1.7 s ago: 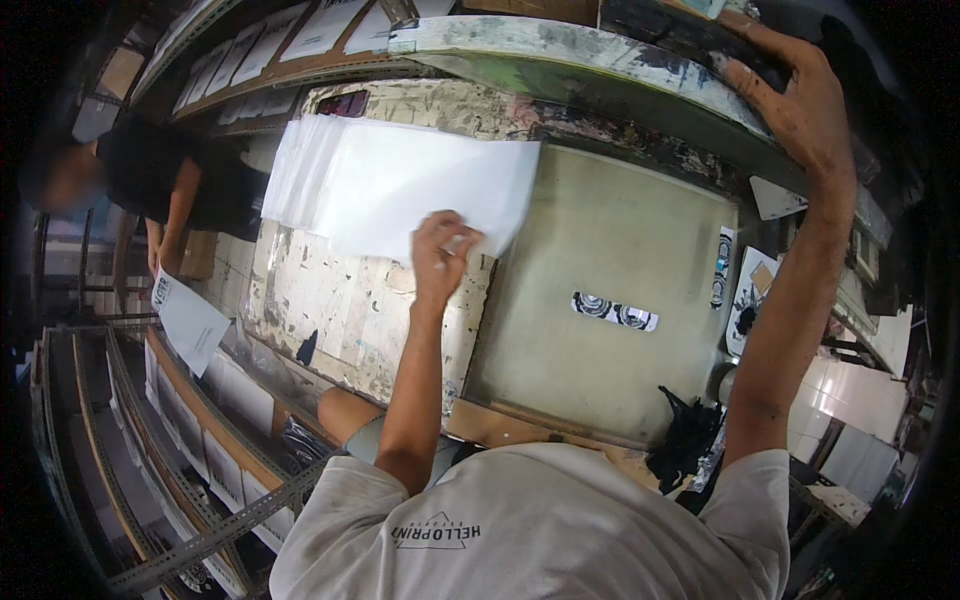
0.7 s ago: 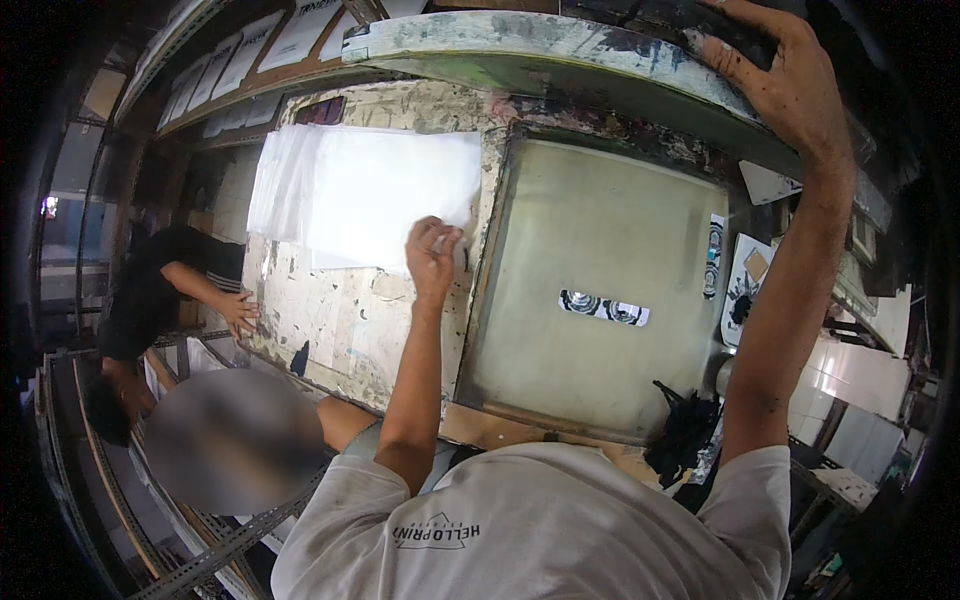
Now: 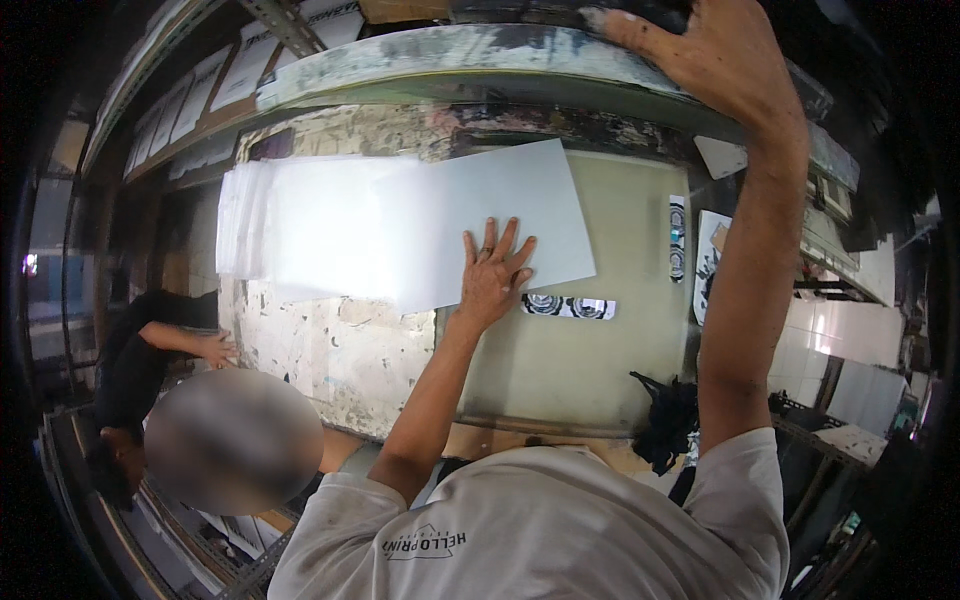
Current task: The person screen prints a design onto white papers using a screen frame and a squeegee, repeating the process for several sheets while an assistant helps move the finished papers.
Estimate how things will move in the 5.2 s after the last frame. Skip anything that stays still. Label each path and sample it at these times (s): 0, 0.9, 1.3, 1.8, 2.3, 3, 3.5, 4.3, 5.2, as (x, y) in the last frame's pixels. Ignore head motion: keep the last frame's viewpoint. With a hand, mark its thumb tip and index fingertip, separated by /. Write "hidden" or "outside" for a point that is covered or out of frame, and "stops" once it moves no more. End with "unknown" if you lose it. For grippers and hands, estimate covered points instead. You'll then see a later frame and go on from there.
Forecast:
paint-stained screen printing frame: (540, 84) (577, 97) (542, 165) (544, 219) (539, 222) (548, 216) (544, 189) (544, 97) (510, 83)
black squeegee: (585, 9) (589, 92) (589, 128) (578, 297) (583, 147) (587, 222) (604, 187) (599, 36) (600, 16)
white paper sheet: (487, 225) (569, 226) (562, 259) (562, 259) (562, 259) (562, 259) (562, 259) (571, 226) (487, 225)
left hand: (530, 272)/(531, 243) (610, 293)/(622, 259) (404, 239)/(348, 202) (441, 332)/(399, 299) (441, 340)/(402, 307) (425, 330)/(393, 305) (360, 255)/(314, 234) (482, 276)/(472, 271) (402, 264)/(399, 265)
right hand: (590, 34)/(622, 0) (583, 34)/(607, 12) (601, 163)/(600, 97) (570, 308)/(557, 265) (574, 163)/(561, 117) (586, 227)/(557, 200) (596, 237)/(604, 155) (608, 62)/(629, 12) (640, 46)/outside

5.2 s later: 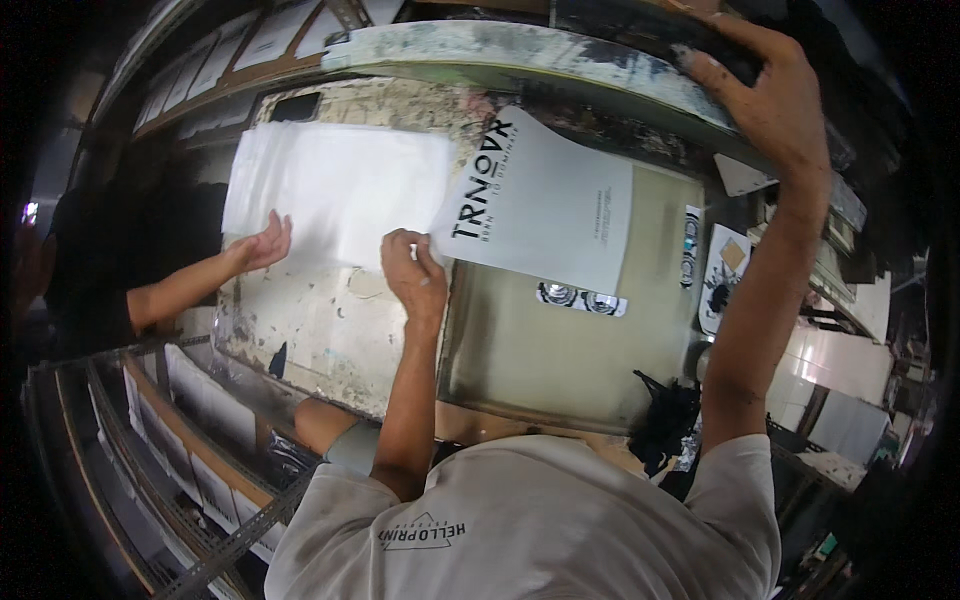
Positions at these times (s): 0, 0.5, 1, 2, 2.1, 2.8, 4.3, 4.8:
paint-stained screen printing frame: (567, 75) (564, 68) (562, 67) (634, 88) (634, 88) (601, 134) (572, 212) (580, 207)
black squeegee: (660, 30) (662, 30) (656, 25) (691, 41) (691, 41) (669, 120) (606, 140) (609, 287)
white paper sheet: (537, 202) (331, 259) (156, 333) (156, 333) (156, 333) hidden hidden hidden
white paper sheet: hidden hidden (358, 194) (595, 221) (595, 221) (609, 237) hidden hidden
left hand: (422, 241)/(419, 241) (268, 316)/(263, 319) (434, 245)/(428, 236) (612, 283)/(620, 251) (612, 283)/(620, 252) (515, 230)/(461, 178) (459, 319)/(408, 286) (428, 283)/(374, 251)
right hand: (693, 64)/(711, 21) (707, 66)/(727, 27) (682, 55)/(699, 17) (670, 38)/(689, 17) (670, 38)/(689, 17) (649, 145)/(665, 97) (592, 142)/(578, 118) (591, 312)/(590, 261)

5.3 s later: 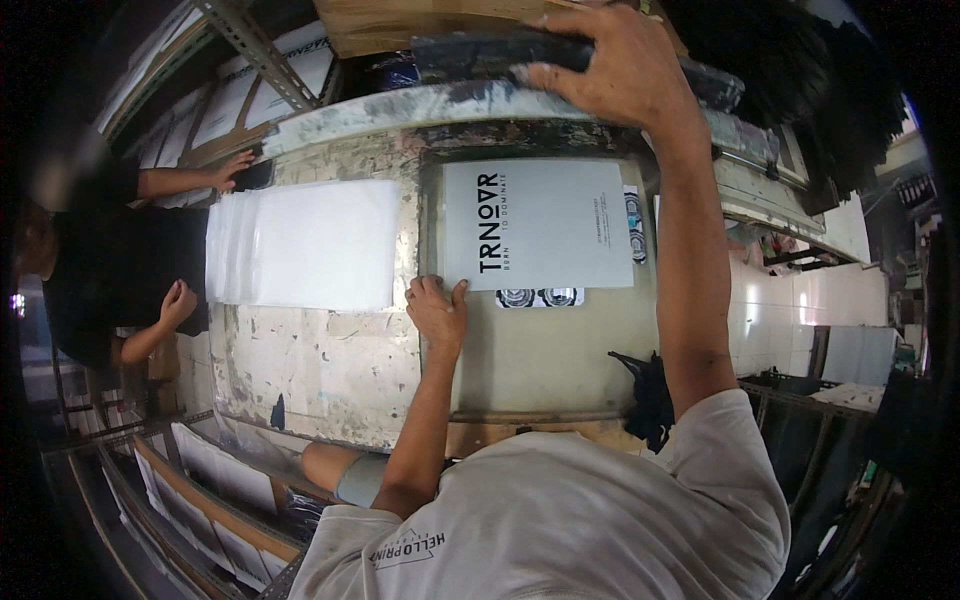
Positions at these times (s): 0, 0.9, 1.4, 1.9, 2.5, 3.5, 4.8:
paint-stained screen printing frame: (518, 111) (503, 97) (479, 86) (479, 85) (503, 88) (519, 114) (507, 224)
black squeegee: (570, 63) (551, 26) (518, 16) (520, 12) hidden hidden (541, 254)
white paper sheet: (540, 225) (378, 246) (163, 345) (163, 345) (163, 345) hidden hidden
white paper sheet: hidden hidden (324, 250) (329, 245) (501, 232) (536, 228) hidden
left hand: (455, 282)/(437, 282) (297, 320)/(302, 320) (384, 295)/(369, 284) (363, 271)/(361, 272) (520, 261)/(508, 226) (571, 276)/(570, 238) (425, 341)/(387, 315)
right hand: (545, 71)/(548, 20) (536, 34)/outside (535, 40)/(547, 0) (534, 37)/outside (530, 30)/(553, 5) (506, 18)/outside (548, 273)/(531, 228)

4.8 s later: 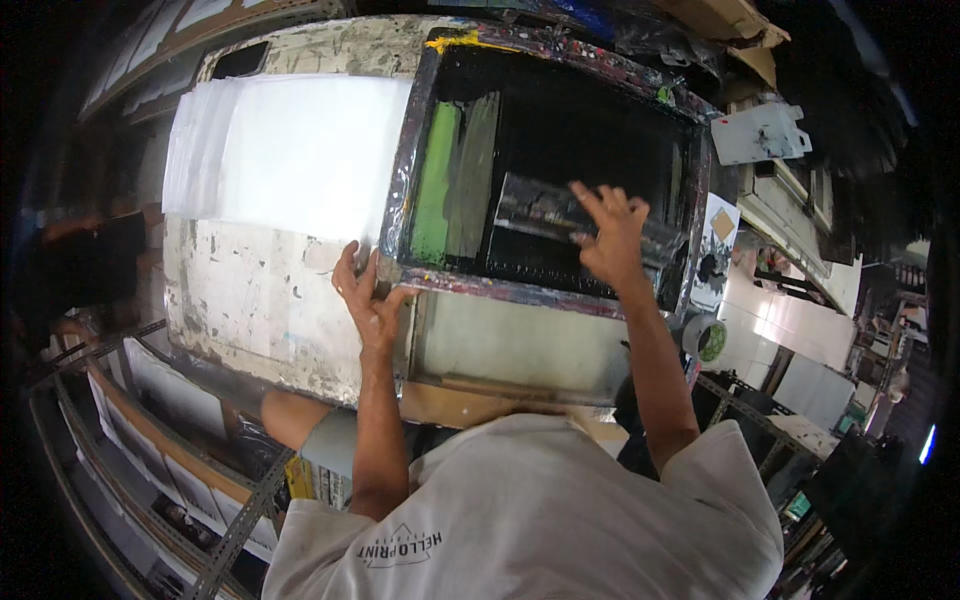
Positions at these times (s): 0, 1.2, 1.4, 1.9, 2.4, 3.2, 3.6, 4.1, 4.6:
paint-stained screen printing frame: (547, 172) (575, 170) (602, 171) (687, 66) (634, 24) (611, 15) (610, 9) (610, 7) (627, 15)
black squeegee: (578, 217) (616, 265) (655, 215) (763, 52) outside outside outside outside outside
white paper sheet: hidden hidden (594, 274) (584, 184) (576, 180) (313, 232) (290, 254) stops
white paper sheet: hidden hidden hidden hidden hidden hidden (322, 144) (316, 150) (454, 181)
left hand: (420, 288)/(380, 251) (386, 263)/(349, 232) (356, 209)/(298, 179) (471, 229)/(452, 220) (448, 199)/(446, 206) (235, 267)/(214, 270) (419, 219)/(407, 202) (379, 213)/(374, 210) (486, 231)/(467, 192)
right hand: (578, 240)/(575, 186) (600, 275)/(596, 229) (626, 256)/(663, 182) (733, 28)/outside (727, 22)/outside (726, 24)/outside (729, 19)/outside (730, 18)/outside (755, 28)/outside

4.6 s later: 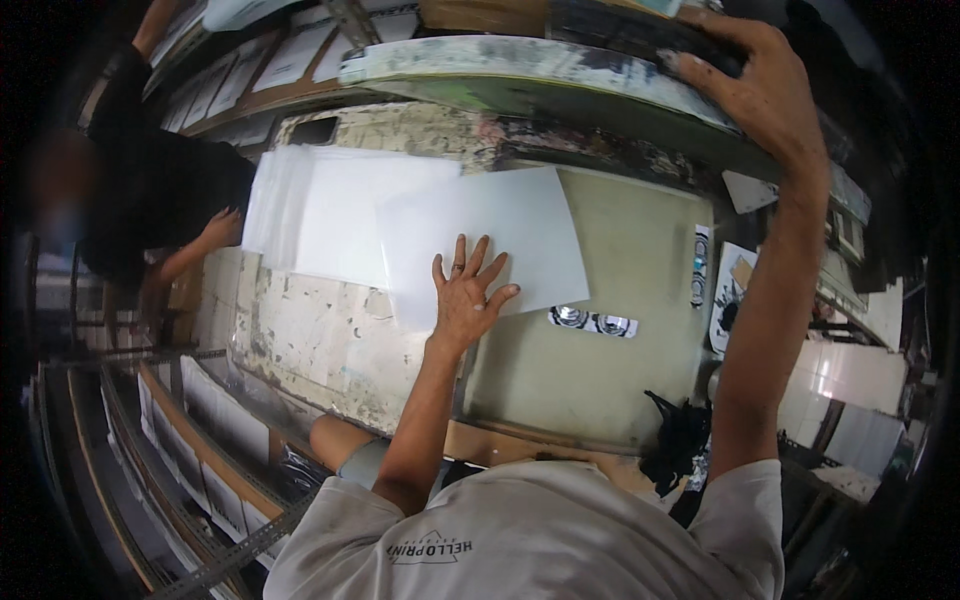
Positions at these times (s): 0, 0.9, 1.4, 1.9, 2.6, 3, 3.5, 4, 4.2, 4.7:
paint-stained screen printing frame: (588, 93) (638, 111) (631, 113) (591, 176) (575, 236) (572, 236) (572, 238) (586, 213) (587, 160) (625, 126)
black squeegee: (657, 30) hidden hidden (642, 152) (605, 284) (621, 149) (614, 220) (628, 217) (645, 124) (668, 96)
white paper sheet: (483, 246) (605, 242) (605, 244) (600, 267) (600, 267) (600, 267) (600, 267) (600, 267) (600, 267) (603, 246)
left hand: (516, 291)/(501, 258) (613, 303)/(617, 263) (617, 306)/(619, 268) (452, 229)/(405, 192) (471, 341)/(424, 306) (474, 347)/(422, 308) (460, 341)/(420, 309) (414, 255)/(343, 224) (462, 251)/(435, 233) (505, 277)/(499, 283)
right hand: (690, 68)/(706, 24) (641, 44)/(680, 43) (642, 49)/(679, 42) (640, 186)/(656, 126) (599, 302)/(590, 255) (608, 161)/(599, 121) (609, 226)/(586, 199) (617, 260)/(631, 183) (626, 143)/(651, 89) (639, 67)/(664, 38)

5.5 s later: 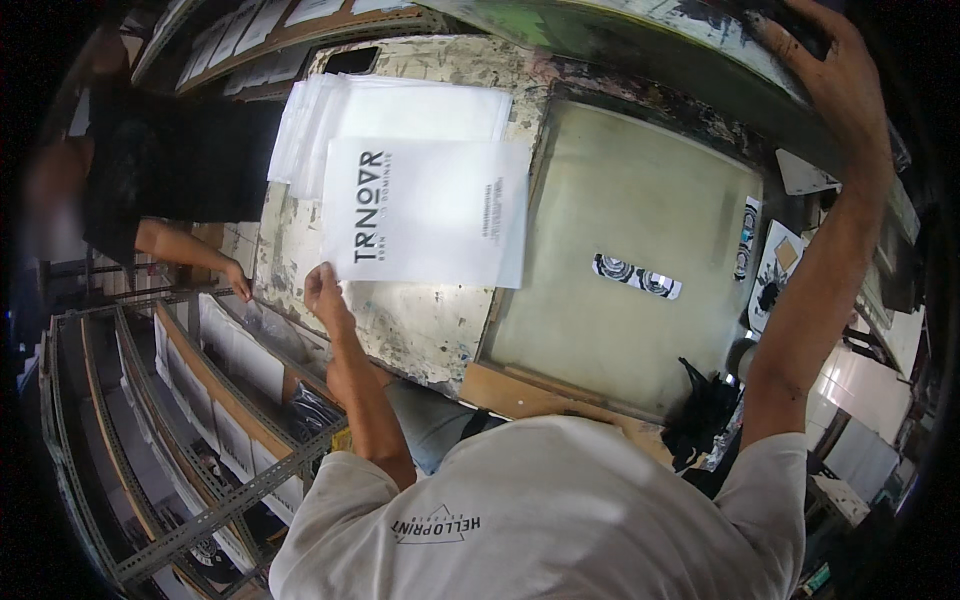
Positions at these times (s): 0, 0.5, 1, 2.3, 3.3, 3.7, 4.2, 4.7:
paint-stained screen printing frame: (660, 45) (671, 39) (646, 27) (651, 36) (729, 67) (725, 67) (686, 117) (630, 188)
black squeegee: (795, 27) (801, 27) outside outside hidden hidden (770, 104) (653, 271)
white paper sheet: (426, 213) (390, 248) (390, 248) hidden hidden hidden hidden hidden
white paper sheet: hidden (426, 138) (421, 148) (429, 149) (648, 196) (652, 200) (692, 211) hidden
left hand: (324, 265)/(326, 266) (459, 196)/(443, 182) (476, 168)/(467, 163) (458, 150)/(452, 153) (680, 251)/(695, 210) (687, 260)/(701, 222) (563, 150)/(518, 104) (509, 277)/(462, 235)
right hand: (766, 39)/(789, 5) (783, 38)/(790, 5) (765, 31)/outside (742, 22)/(758, 0) (734, 4)/(756, 1) (739, 14)/(754, 7) (746, 122)/(758, 66) (639, 275)/(635, 230)

